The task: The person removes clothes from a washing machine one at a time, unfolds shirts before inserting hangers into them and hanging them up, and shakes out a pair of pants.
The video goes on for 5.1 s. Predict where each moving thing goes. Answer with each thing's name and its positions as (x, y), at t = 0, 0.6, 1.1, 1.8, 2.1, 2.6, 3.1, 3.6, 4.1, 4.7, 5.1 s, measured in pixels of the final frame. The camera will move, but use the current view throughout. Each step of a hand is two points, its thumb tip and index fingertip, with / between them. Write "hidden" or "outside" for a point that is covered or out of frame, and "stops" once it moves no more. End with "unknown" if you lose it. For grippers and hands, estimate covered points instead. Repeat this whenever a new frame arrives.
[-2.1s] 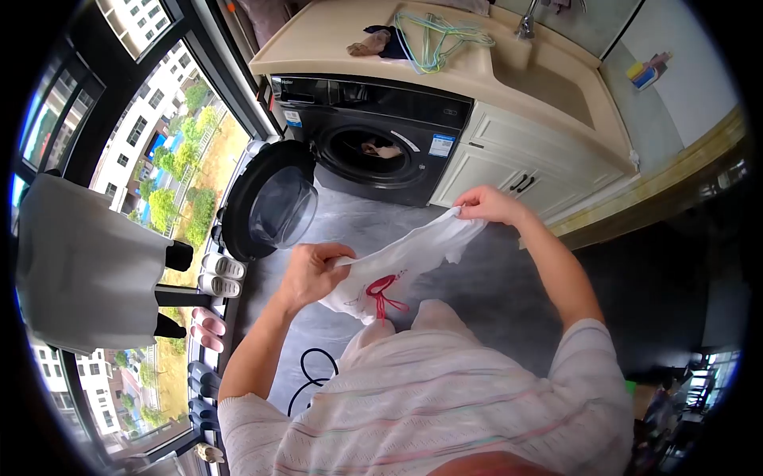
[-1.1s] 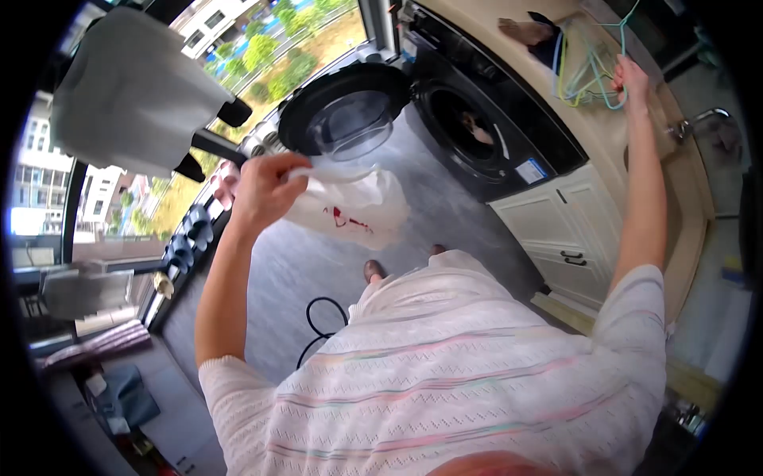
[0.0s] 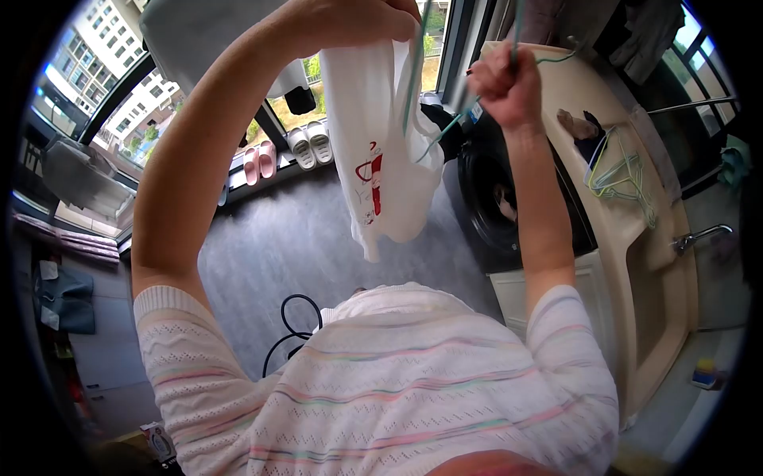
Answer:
white T-shirt with red print: (379, 161) (343, 156) (367, 147) (367, 185) (340, 188) (368, 184) (349, 175) (329, 166) (321, 176) (257, 163) (221, 104)
teal clothes hanger: (471, 95) (394, 58) (388, 52) (415, 102) (409, 117) (377, 117) (342, 98) (291, 78) (301, 118) (204, 56) outside
left hand: (403, 29)/(405, 31) (269, 66)/(275, 53) (261, 79)/(272, 67) (293, 158)/(294, 135) (244, 168)/(259, 157) (310, 137)/(301, 143) (254, 126)/(250, 124) (211, 121)/(208, 119) (206, 127)/(202, 116) (151, 150)/(139, 138) (178, 180)/(179, 168)
right hand: (513, 44)/(510, 74) (449, 37)/(469, 64) (431, 30)/(464, 58) (430, 78)/(458, 104) (432, 93)/(463, 121) (392, 103)/(405, 110) (476, 109)/(476, 124) (479, 98)/(472, 93) (419, 55)/(419, 58) (292, 28)/(298, 28) outside

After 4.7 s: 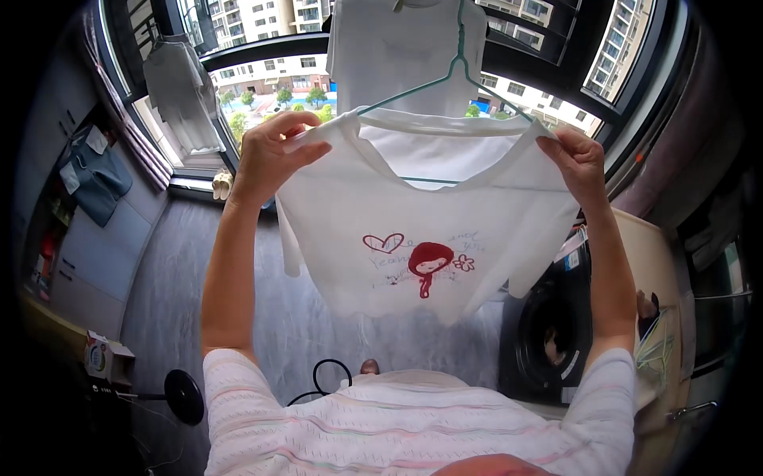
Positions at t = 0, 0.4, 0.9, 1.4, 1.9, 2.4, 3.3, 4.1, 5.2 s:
white T-shirt with red print: (423, 236) (369, 114) (382, 39) (377, 15) (377, 44) (389, 71) (391, 98) (411, 105) (411, 105)
teal clothes hanger: (455, 101) (442, 17) outside outside hidden hidden hidden hidden hidden
left hand: (327, 146)/(318, 122) (301, 182)/(305, 170) (308, 88)/(313, 80) (298, 48)/(293, 40) (303, 82)/(300, 79) (332, 108)/(329, 109) (323, 141)/(321, 140) (340, 122)/(340, 117) (394, 313)/(395, 312)
right hand: (543, 141)/(541, 141) (511, 50)/(510, 56) (471, 14)/(471, 20) outside (469, 15)/(470, 13) (447, 119)/(451, 121) (469, 156)/(469, 157) (459, 167)/(457, 168) (498, 367)/(496, 368)

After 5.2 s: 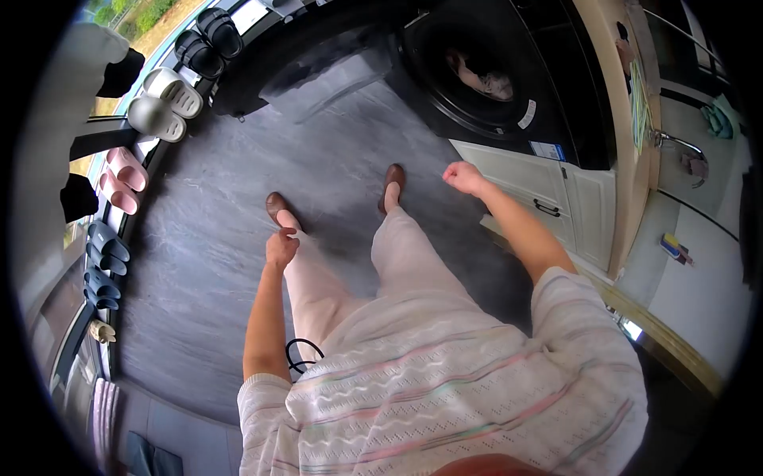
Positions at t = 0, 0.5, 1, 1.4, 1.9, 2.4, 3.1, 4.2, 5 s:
pale pink pants: (497, 86) (482, 79) (482, 80) (454, 95) (454, 252) (548, 398) (573, 447) (542, 452) (551, 435)
left hand: (294, 242)/(292, 232) (332, 241)/(330, 239) (332, 238)/(331, 235) (319, 242)/(319, 240) (401, 208)/(402, 163) (501, 344)/(519, 318) (571, 391)/(588, 373) (554, 403)/(557, 389) (609, 397)/(610, 391)
right hand: (449, 179)/(446, 179) (485, 83)/(482, 72) (491, 87)/(494, 83) (472, 102)/(477, 102) (467, 231)/(462, 211) (554, 312)/(532, 292) (578, 395)/(582, 388) (521, 415)/(528, 406) (530, 447)/(533, 444)

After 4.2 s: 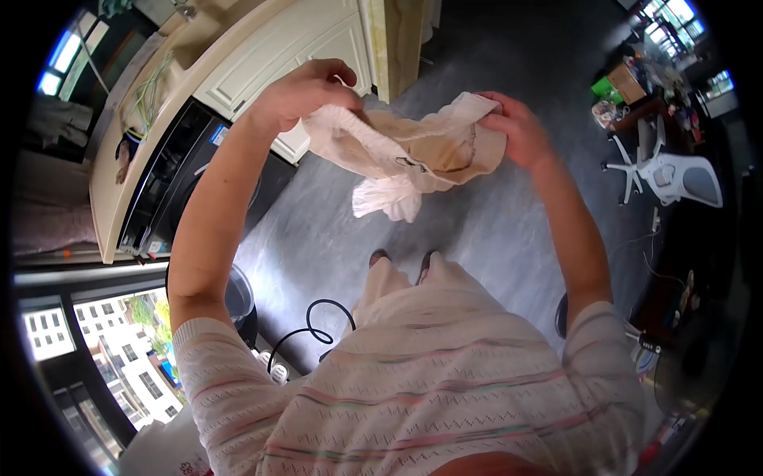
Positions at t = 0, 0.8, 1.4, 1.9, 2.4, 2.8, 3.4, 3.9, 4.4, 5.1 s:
pale pink pants: (405, 152) (453, 64) (468, 152) (442, 173) (448, 201) (460, 153) (459, 124) (432, 89) (399, 115) (374, 146)
left hand: (360, 100)/(357, 88) outside (363, 44)/(361, 40) (350, 145)/(346, 141) (507, 75)/(502, 100) (443, 140)/(443, 140) (431, 98)/(426, 104) outside (246, 67)/(269, 66) (267, 72)/(275, 78)
right hand: (484, 116)/(472, 98) (630, 59)/(628, 49) (608, 99)/(603, 87) (596, 146)/(592, 141) (498, 126)/(492, 106) (543, 92)/(523, 93) (534, 48)/(525, 58) (474, 152)/(483, 126) (536, 111)/(520, 105) (553, 86)/(533, 88)

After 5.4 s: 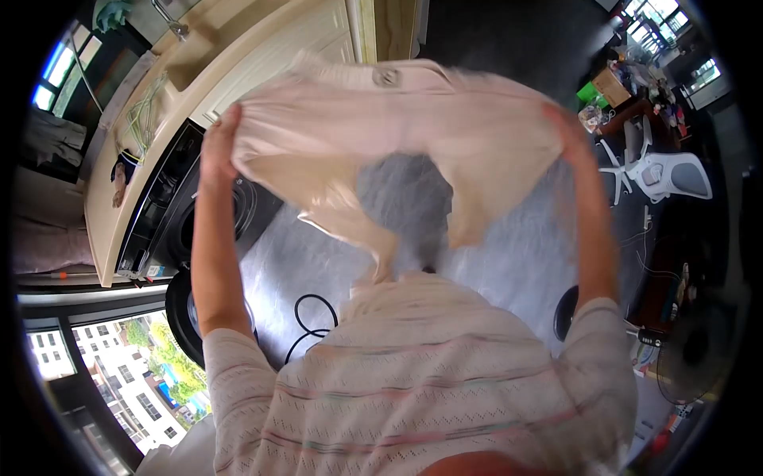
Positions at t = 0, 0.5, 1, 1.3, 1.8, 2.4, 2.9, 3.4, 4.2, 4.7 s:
pale pink pants: (393, 125) (409, 141) (397, 188) (412, 175) (461, 132) (481, 134) (425, 185) (429, 222) (412, 129) (363, 119)
left hand: (240, 103)/(261, 105) (314, 87)/(331, 93) (405, 168)/(396, 136) (380, 163)/(378, 154) (386, 146)/(382, 133) (310, 132)/(311, 129) (275, 151)/(283, 150) (317, 141)/(310, 136) (222, 130)/(221, 127) (281, 134)/(311, 120)
right hand: (525, 118)/(516, 120) (531, 146)/(536, 133) (405, 115)/(406, 115) (408, 105)/(408, 101) (496, 56)/(495, 50) (627, 77)/(623, 74) (573, 146)/(583, 129) (544, 145)/(541, 143) (615, 119)/(608, 115) (625, 86)/(612, 79)

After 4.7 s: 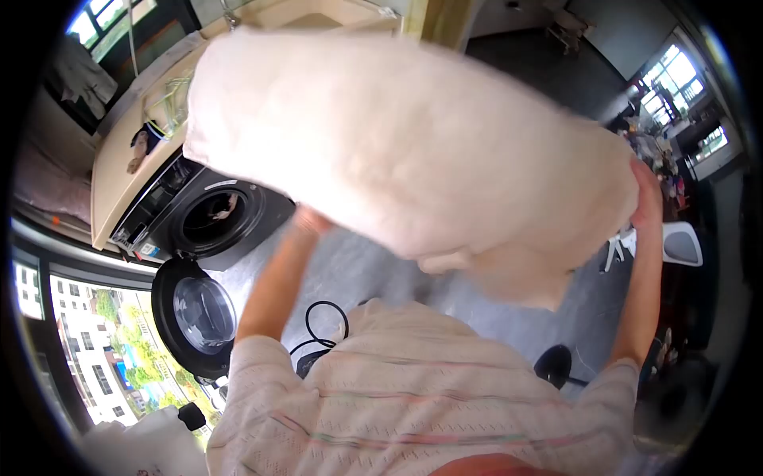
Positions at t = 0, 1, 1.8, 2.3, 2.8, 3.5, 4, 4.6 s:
pale pink pants: (411, 155) (410, 224) (419, 196) (422, 205) (433, 189) (428, 201) (437, 187) (509, 172)
left hand: (336, 149)/(364, 144) (318, 185)/(358, 187) (383, 135)/(390, 141) (414, 148)/(424, 154) (391, 132)/(400, 139) (419, 145)/(424, 137) (397, 131)/(404, 121) (407, 222)/(405, 213)
right hand: (633, 159)/(623, 152) (494, 167)/(487, 169) (503, 165)/(496, 171) (492, 178)/(472, 176) (493, 154)/(486, 153) (513, 155)/(486, 154) (483, 155)/(467, 155) (595, 124)/(577, 111)

